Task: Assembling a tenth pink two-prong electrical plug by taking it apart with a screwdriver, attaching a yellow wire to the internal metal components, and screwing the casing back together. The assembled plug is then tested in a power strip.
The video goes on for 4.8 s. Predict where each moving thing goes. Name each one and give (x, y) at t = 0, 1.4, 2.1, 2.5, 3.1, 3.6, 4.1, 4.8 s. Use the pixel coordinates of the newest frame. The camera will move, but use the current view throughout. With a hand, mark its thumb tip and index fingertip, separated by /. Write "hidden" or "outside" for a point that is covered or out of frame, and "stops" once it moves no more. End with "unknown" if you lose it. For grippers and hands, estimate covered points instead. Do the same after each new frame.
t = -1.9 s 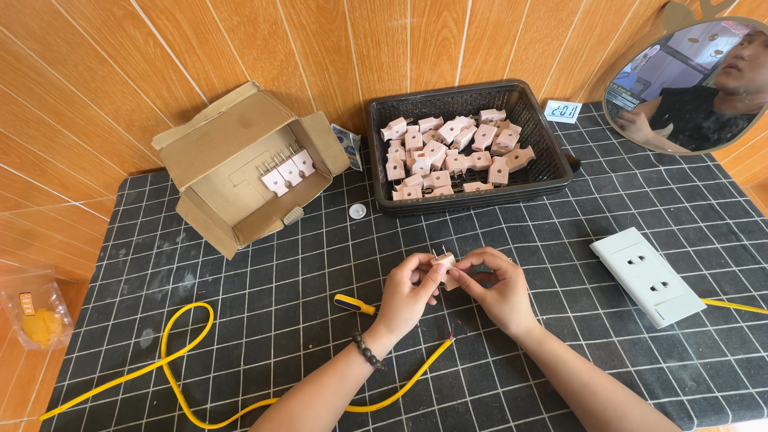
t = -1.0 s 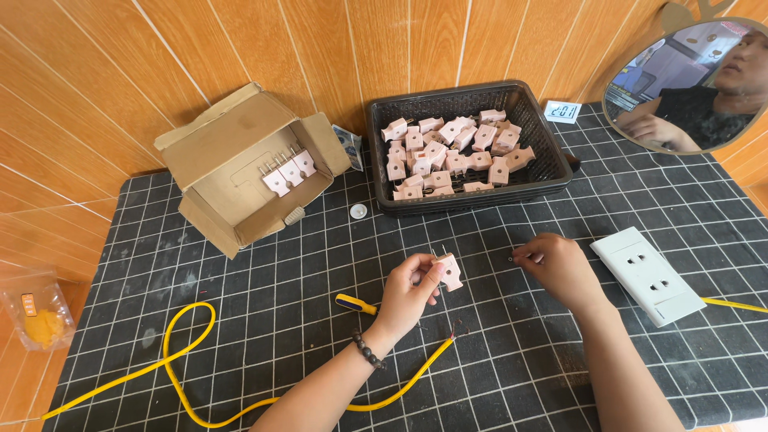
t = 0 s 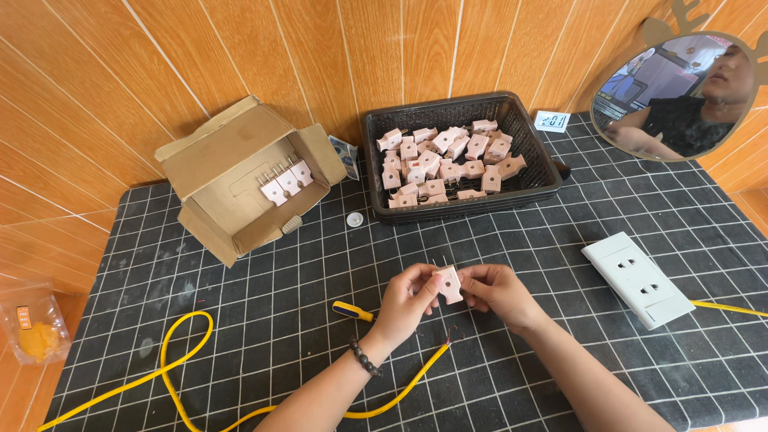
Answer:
pink two-prong plug: (449, 284) (448, 282) (474, 254) (488, 248) stops
yellow-handled screwdriver: (355, 312) (355, 312) (364, 316) (375, 265) (425, 293) (436, 298) (437, 294) (445, 287)
left hand: (441, 280)/(443, 276) (442, 277)/(442, 274) (351, 326)/(359, 312) (370, 271)/(381, 264) (437, 295)/(429, 285) (446, 297)/(439, 294) (455, 303)/(431, 294) (445, 295)/(440, 289)
right hand: (455, 277)/(450, 280) (443, 294)/(439, 282) (474, 262)/(468, 259) (485, 255)/(481, 253) (483, 266)/(484, 256) (480, 269)/(485, 261) (475, 271)/(483, 262) (478, 267)/(490, 260)

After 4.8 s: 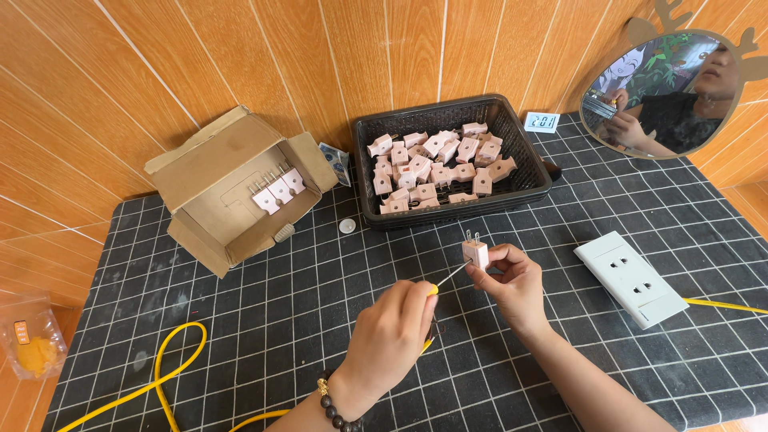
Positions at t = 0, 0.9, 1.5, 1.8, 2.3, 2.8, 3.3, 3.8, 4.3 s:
yellow-handled screwdriver: (432, 290) (429, 290) (430, 291) (430, 292) (430, 292) (430, 294) (433, 297) (432, 297) (431, 306)
left hand: (433, 298)/(428, 293) (434, 299)/(430, 277) (432, 298)/(430, 279) (433, 301)/(430, 281) (419, 298)/(438, 293) (438, 304)/(433, 274) (422, 300)/(446, 293) (435, 304)/(435, 281) (444, 308)/(444, 293)

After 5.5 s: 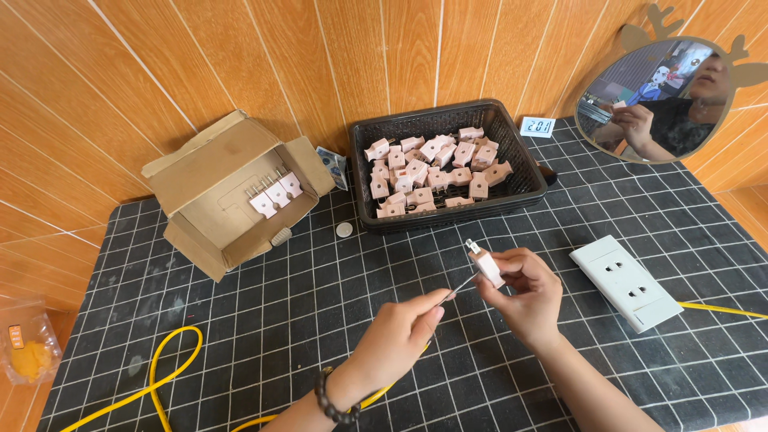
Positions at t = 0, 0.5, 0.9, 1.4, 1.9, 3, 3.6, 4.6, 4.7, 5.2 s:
pink two-prong plug: (486, 266) (480, 256) (482, 244) (440, 287) (245, 206) (251, 216) stops
yellow-handled screwdriver: (449, 296) (450, 282) (429, 291) (415, 301) (399, 311) (399, 311) (399, 311) (407, 311) (406, 310) (401, 303)
left hand: (438, 310)/(453, 292) (435, 303)/(444, 281) (414, 300)/(423, 291) (438, 295)/(440, 280) (247, 212)/(239, 207) (314, 205)/(313, 200) (410, 180)/(414, 172) (402, 322)/(412, 302) (398, 322)/(412, 303) (403, 314)/(403, 289)
right hand: (476, 278)/(489, 268) (475, 269)/(481, 255) (483, 258)/(485, 244) (445, 303)/(439, 280) (433, 308)/(429, 302) (434, 311)/(429, 306) (438, 306)/(433, 303) (477, 256)/(453, 245) (478, 255)/(455, 243) (477, 258)/(457, 238)

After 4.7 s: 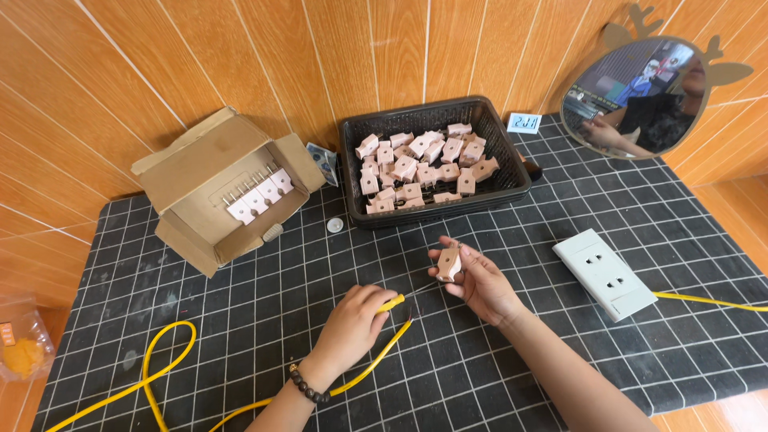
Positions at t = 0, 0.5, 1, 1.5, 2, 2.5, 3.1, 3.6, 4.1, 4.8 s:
yellow-handled screwdriver: (391, 304) (386, 297) (374, 295) (370, 298) (370, 301) (369, 306) (381, 308) (380, 309) (379, 302) (364, 304)
left hand: (384, 315)/(397, 297) (388, 307)/(388, 283) (379, 303)/(379, 284) (376, 305)/(374, 285) (376, 306)/(375, 288) (375, 310)/(373, 295) (380, 314)/(383, 303) (380, 314)/(380, 303) (374, 316)/(383, 302) (367, 306)/(375, 290)
right hand: (460, 250)/(439, 239) (459, 253)/(440, 234) (460, 250)/(438, 240) (450, 266)/(437, 244) (454, 260)/(435, 247) (457, 262)/(436, 244) (455, 265)/(436, 246) (449, 270)/(432, 249) (448, 274)/(440, 250) (443, 285)/(440, 254)

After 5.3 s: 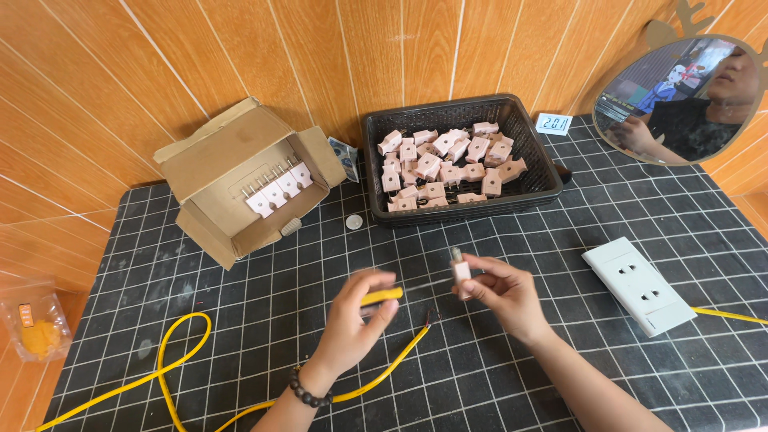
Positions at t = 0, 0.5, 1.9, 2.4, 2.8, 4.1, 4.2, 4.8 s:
pink plug casing half: (463, 275) (468, 272) (462, 272) (466, 269) (464, 269) (466, 266) (468, 265) (470, 259)
black insert with metal prongs: hidden hidden hidden hidden hidden (457, 251) (460, 249) (438, 256)
right hand: (466, 287)/(462, 256) (470, 282)/(467, 252) (465, 281)/(461, 253) (467, 275)/(462, 251) (465, 277)/(461, 251) (462, 274)/(462, 253) (464, 272)/(464, 252) (467, 269)/(469, 252)

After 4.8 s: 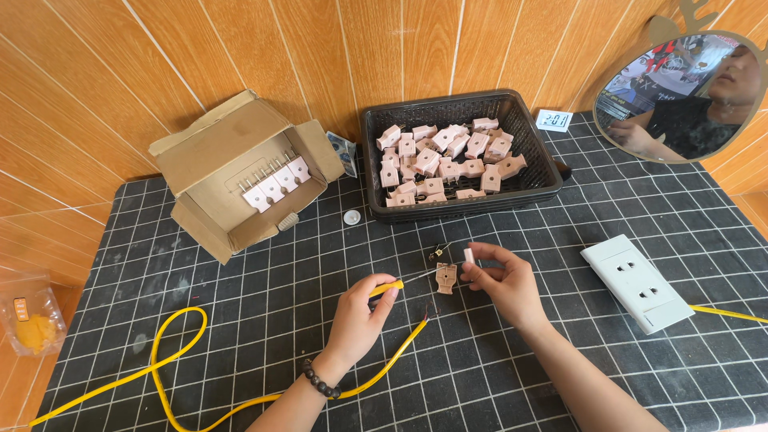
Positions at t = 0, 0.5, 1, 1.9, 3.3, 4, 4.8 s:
pink plug casing half: (469, 257) (480, 257) (497, 256) hidden (511, 240) (519, 239) (519, 239)
pink plug casing half: (445, 278) (445, 278) (445, 278) (459, 271) (476, 278) (484, 258) (493, 235)
right hand: (466, 267)/(468, 249) (486, 255)/(485, 246) (490, 256)/(490, 246) (461, 288)/(452, 258) (507, 253)/(525, 254) (457, 301)/(457, 293) (480, 266)/(478, 250)

